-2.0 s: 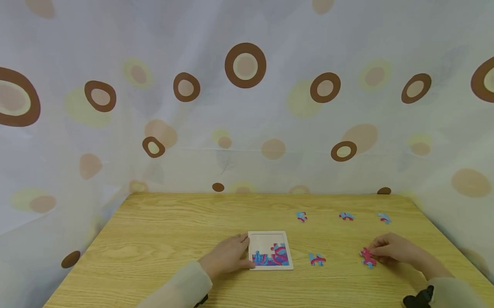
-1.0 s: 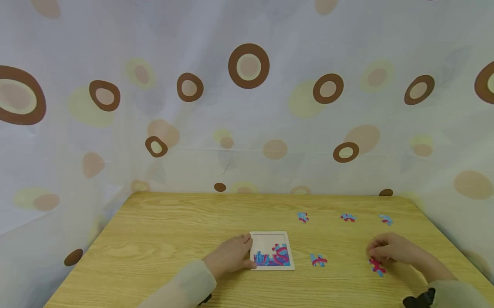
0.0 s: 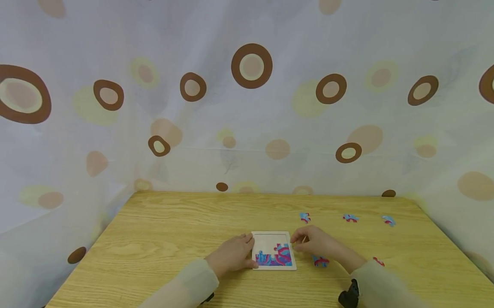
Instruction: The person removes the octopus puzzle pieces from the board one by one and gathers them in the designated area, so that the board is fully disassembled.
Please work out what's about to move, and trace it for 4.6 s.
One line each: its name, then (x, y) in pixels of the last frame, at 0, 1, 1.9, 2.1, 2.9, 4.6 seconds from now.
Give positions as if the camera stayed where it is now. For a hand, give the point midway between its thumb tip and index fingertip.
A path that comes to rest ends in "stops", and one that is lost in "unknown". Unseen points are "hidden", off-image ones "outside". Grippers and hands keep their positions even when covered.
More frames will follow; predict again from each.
right hand: (297, 241) (285, 245) (289, 249) (289, 249) (293, 243) unknown

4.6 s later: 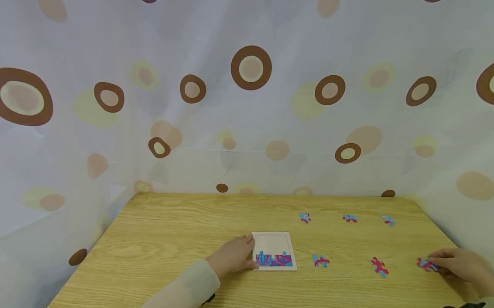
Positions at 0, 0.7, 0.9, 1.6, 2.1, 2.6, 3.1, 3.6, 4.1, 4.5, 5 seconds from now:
blue and purple corner puzzle piece: (262, 259) (262, 259) (262, 259) (262, 259) (262, 259) (262, 259) (262, 259) (262, 259) (263, 257) (266, 255) (302, 277)

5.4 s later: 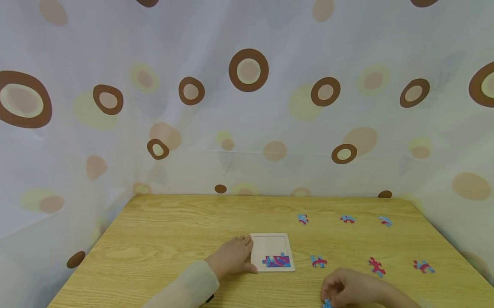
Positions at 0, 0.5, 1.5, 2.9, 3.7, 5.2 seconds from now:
magenta and blue edge puzzle piece: (271, 261) (271, 261) (271, 261) (270, 260) (271, 260) (385, 304)
right hand: (330, 296) outside (301, 258) (278, 253) (279, 251) (391, 292)

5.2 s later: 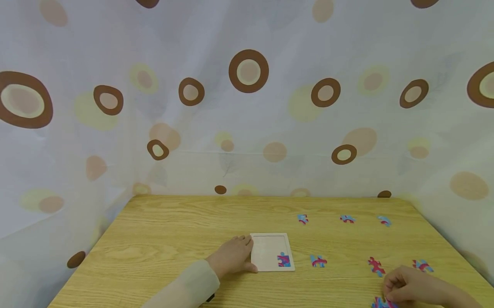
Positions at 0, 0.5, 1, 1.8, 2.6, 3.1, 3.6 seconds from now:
right hand: (390, 291) (406, 303) (401, 296) (324, 247) (289, 253) (287, 252) unknown

